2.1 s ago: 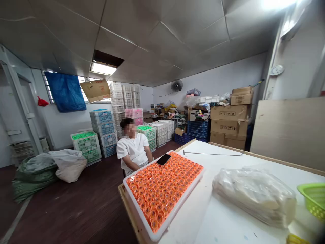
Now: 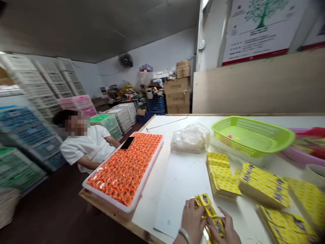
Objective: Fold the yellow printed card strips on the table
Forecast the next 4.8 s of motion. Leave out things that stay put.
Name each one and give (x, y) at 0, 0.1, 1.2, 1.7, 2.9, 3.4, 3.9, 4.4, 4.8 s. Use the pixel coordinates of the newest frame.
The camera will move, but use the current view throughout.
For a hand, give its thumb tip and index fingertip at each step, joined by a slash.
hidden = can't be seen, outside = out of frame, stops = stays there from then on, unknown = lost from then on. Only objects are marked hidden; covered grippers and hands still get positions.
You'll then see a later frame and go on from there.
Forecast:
folded yellow card strip: (210, 217) (211, 220) (208, 220) (207, 220) (211, 223) (211, 226) (207, 223) (211, 225) (210, 226)
left hand: (206, 223)/(206, 212) (203, 222)/(206, 216) (205, 224)/(210, 224) (200, 225)/(202, 208) (207, 220)/(214, 209) (206, 236)/(212, 207) (202, 229)/(207, 218) (209, 230)/(211, 218) (207, 227)/(211, 216)
right hand: (214, 221)/(221, 211) (213, 221)/(225, 213) (221, 240)/(210, 237) (221, 241)/(210, 231) (216, 238)/(209, 232) (226, 235)/(210, 218) (219, 232)/(204, 216) (216, 227)/(204, 208) (217, 228)/(204, 208)

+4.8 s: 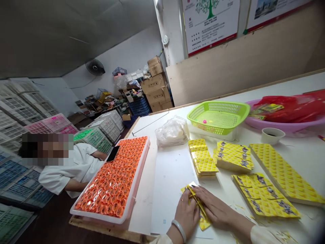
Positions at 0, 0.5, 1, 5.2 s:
folded yellow card strip: (199, 206) (198, 205) (202, 206) (202, 156)
left hand: (197, 208)/(198, 197) (198, 203)/(200, 197) (195, 206)/(199, 196) (185, 200)/(175, 188)
right hand: (204, 206)/(191, 192) (201, 203)/(192, 189) (214, 229)/(201, 194) unknown

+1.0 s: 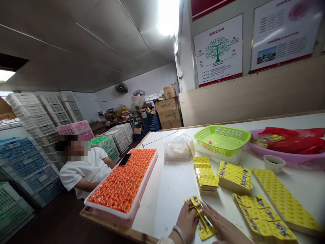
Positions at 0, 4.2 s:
folded yellow card strip: (201, 217) (204, 171)
left hand: (195, 219)/(200, 210) (185, 210)/(177, 198)

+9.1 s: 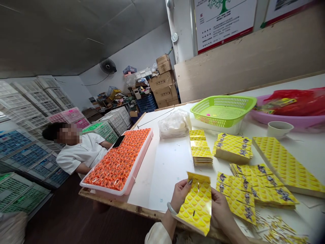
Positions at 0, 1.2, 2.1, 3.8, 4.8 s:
yellow slotted card strip: (197, 203) (185, 185) (176, 192) (176, 192) (197, 195)
yellow card with purple print: (236, 195) (236, 195) (214, 208) hidden (199, 181)
left hand: (190, 180)/(196, 181) (174, 173)/(176, 174) (195, 191)/(181, 169) (191, 189)/(196, 188) (202, 182)/(201, 183)
right hand: (198, 195)/(197, 191) (191, 206)/(187, 210) (231, 207)/(229, 201) unknown

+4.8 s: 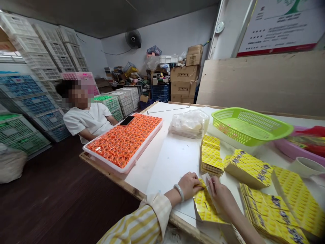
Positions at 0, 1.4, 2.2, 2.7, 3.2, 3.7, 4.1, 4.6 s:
yellow slotted card strip: (204, 203) (200, 210) (197, 202) (200, 200) (200, 198) (200, 197) (201, 195) (208, 199)
yellow card with purple print: (210, 190) (202, 188) (208, 193) (208, 195) (207, 195) (207, 196) (207, 197) (205, 202)
left hand: (203, 189)/(202, 189) (208, 205)/(200, 193) (202, 198)/(202, 189) (204, 201)/(203, 190) (204, 201)/(204, 203) (201, 201)/(202, 205) (199, 193)/(203, 189) (200, 198)/(202, 190)
right hand: (210, 179)/(212, 185) (201, 184)/(200, 182) (203, 191)/(213, 181) (209, 200)/(216, 205) (207, 209)/(204, 213) (208, 212)/(204, 215) (208, 213)/(206, 213) (211, 195)/(205, 190)

